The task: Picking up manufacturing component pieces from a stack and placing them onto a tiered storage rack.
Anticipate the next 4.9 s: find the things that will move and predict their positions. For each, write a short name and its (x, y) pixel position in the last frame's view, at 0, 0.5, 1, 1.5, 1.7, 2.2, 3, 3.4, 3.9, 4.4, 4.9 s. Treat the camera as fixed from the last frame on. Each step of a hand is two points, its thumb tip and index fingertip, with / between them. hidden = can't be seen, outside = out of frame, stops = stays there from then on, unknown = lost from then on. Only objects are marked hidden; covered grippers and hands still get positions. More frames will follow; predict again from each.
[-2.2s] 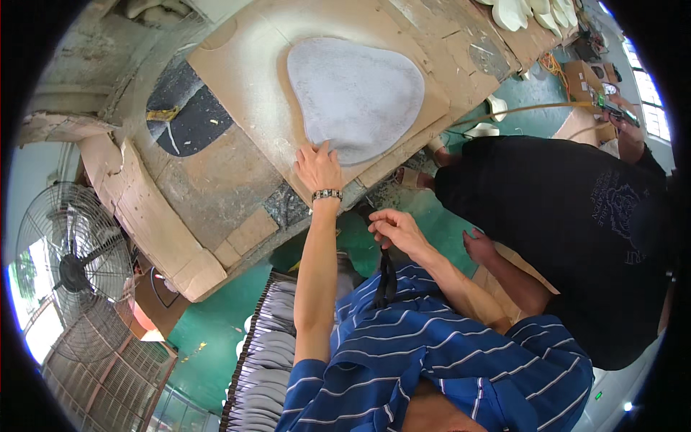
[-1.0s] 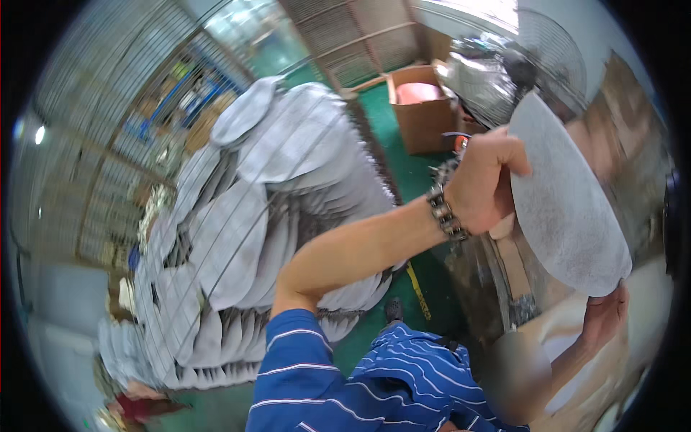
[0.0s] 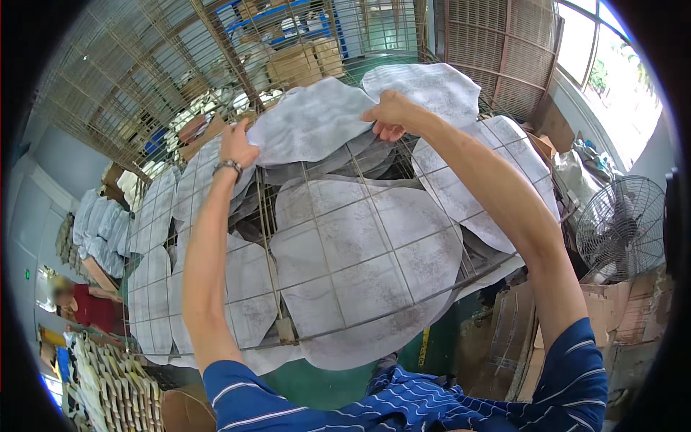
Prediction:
gray pear-shaped fabric piece: outside outside outside outside outside outside outside (582, 397) (565, 235) (184, 95) (238, 161)
left hand: (250, 135)/(251, 116) (250, 124)/(234, 110) (581, 126)/(590, 96) (528, 403)/(533, 401) (502, 425)/(506, 422) outside outside (605, 393)/(612, 387) (438, 219)/(570, 207) (135, 128)/(142, 113) (185, 184)/(185, 180)
right hand: (366, 112)/(378, 116) (469, 189)/(463, 144) (511, 362)/(510, 347) (494, 424)/(493, 419) outside outside outside outside unknown

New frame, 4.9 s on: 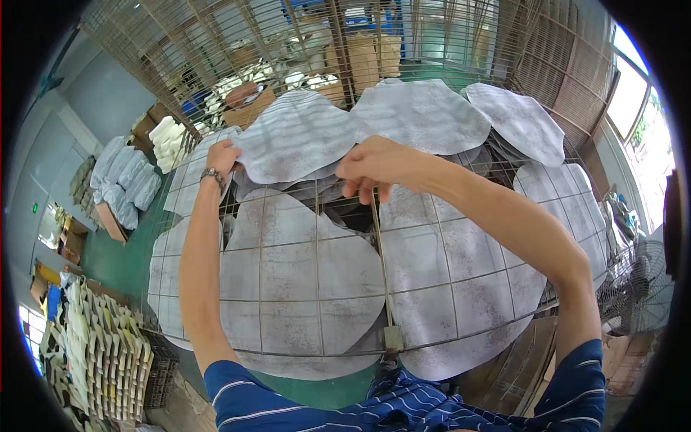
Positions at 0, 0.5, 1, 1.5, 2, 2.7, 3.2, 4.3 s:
gray pear-shaped fabric piece: (296, 137) (273, 136) (275, 132) (269, 139) hidden hidden hidden (276, 136)
gray pear-shaped fabric piece: outside outside outside outside outside outside outside (604, 404)
left hand: (227, 151)/(226, 145) (213, 130)/(227, 146) (301, 145)/(289, 138) (320, 147)/(332, 126) (491, 133)/(495, 110) outside outside unknown
right hand: (331, 173)/(335, 184) (543, 265)/(527, 258) (562, 312)/(548, 304) (552, 326)/(540, 320) (531, 375)/(524, 366) outside outside unknown

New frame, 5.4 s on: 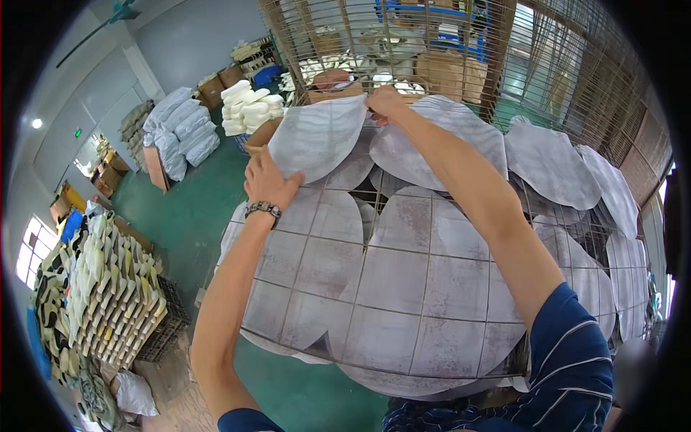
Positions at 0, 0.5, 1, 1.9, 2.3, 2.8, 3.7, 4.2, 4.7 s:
gray pear-shaped fabric piece: (316, 138) (329, 130) (326, 126) hidden hidden hidden hidden (334, 129) (334, 129)
gray pear-shaped fabric piece: hidden hidden hidden hidden outside outside hidden hidden (360, 205)
left hand: (294, 173)/(262, 152) (313, 170)/(308, 143) (291, 174)/(303, 150) (511, 129)/(536, 103) outside outside unknown
right hand: (362, 101)/(368, 106) (377, 89)/(380, 101) (376, 89)/(387, 100) (550, 247)/(550, 227) outside outside unknown

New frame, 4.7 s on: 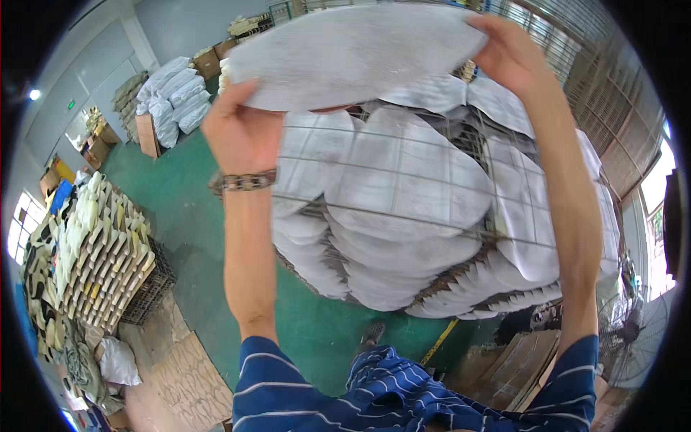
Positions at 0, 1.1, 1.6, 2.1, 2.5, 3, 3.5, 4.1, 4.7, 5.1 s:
gray pear-shaped fabric piece: (354, 57) (283, 145) stops
gray pear-shaped fabric piece: outside outside outside outside outside outside outside (551, 406) (510, 157) (426, 184)
left hand: (251, 89)/(251, 59) (264, 212)/(232, 185) (469, 338)/(482, 332) (499, 397)/(503, 398) outside outside outside (595, 385)/(608, 370) (383, 128)/(392, 94) (329, 183)/(337, 152)
right hand: (478, 20)/(466, 17) (350, 101)/(355, 103) (522, 256)/(520, 234) (513, 407)/(509, 403) outside outside outside outside (594, 159)/(576, 148) (503, 185)/(496, 171)

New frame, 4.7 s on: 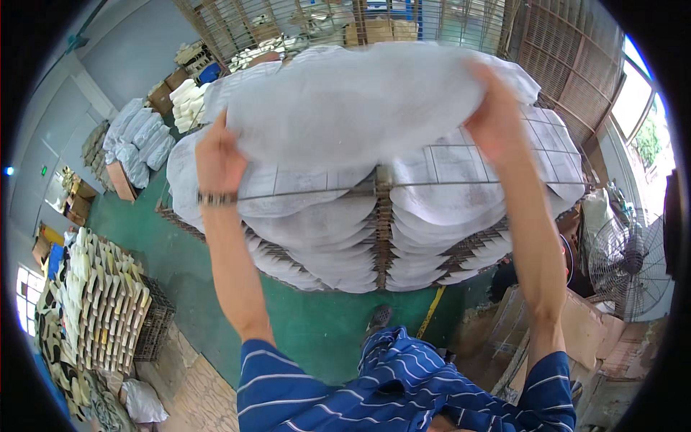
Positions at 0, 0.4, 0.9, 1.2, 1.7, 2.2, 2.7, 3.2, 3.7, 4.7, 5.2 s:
gray pear-shaped fabric piece: (354, 106) (308, 160) (315, 148) stops
gray pear-shaped fabric piece: outside outside outside outside outside outside outside outside outside (508, 84) (450, 144)
left hand: (232, 131)/(242, 99) (226, 186)/(225, 159) (221, 179)/(225, 149) (446, 324)/(472, 321) (490, 365)/(499, 373) (489, 404)/(491, 408) outside outside (575, 422)/(585, 419) (434, 65)/(425, 37) (413, 177)/(416, 144)
right hand: (471, 66)/(453, 66) (382, 136)/(384, 125) (408, 131)/(411, 106) (510, 294)/(505, 276) (491, 376)/(488, 375) (460, 404)/(457, 402) (446, 424)/(442, 421) outside outside (583, 91)/(573, 83) (521, 137)/(531, 114)

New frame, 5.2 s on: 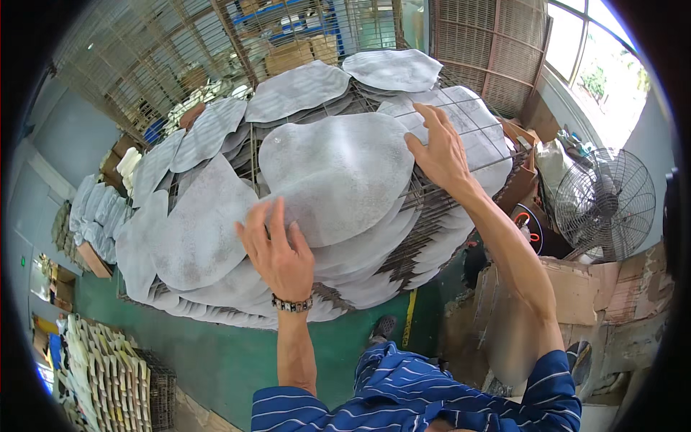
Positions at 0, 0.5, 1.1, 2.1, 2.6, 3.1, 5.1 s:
gray pear-shaped fabric piece: (475, 429) (475, 429) (475, 429) outside outside (565, 379) (473, 274)
left hand: (291, 226)/(277, 197) (300, 223)/(252, 204) (519, 331)/(526, 325) (495, 426)/(506, 425) outside (582, 331)/(591, 333) (501, 264)/(512, 252)
right hand: (413, 137)/(421, 105) (516, 273)/(525, 255) (489, 366)/(490, 362) (461, 417)/(459, 416) outside (547, 428)/(551, 417) (510, 282)/(508, 283)

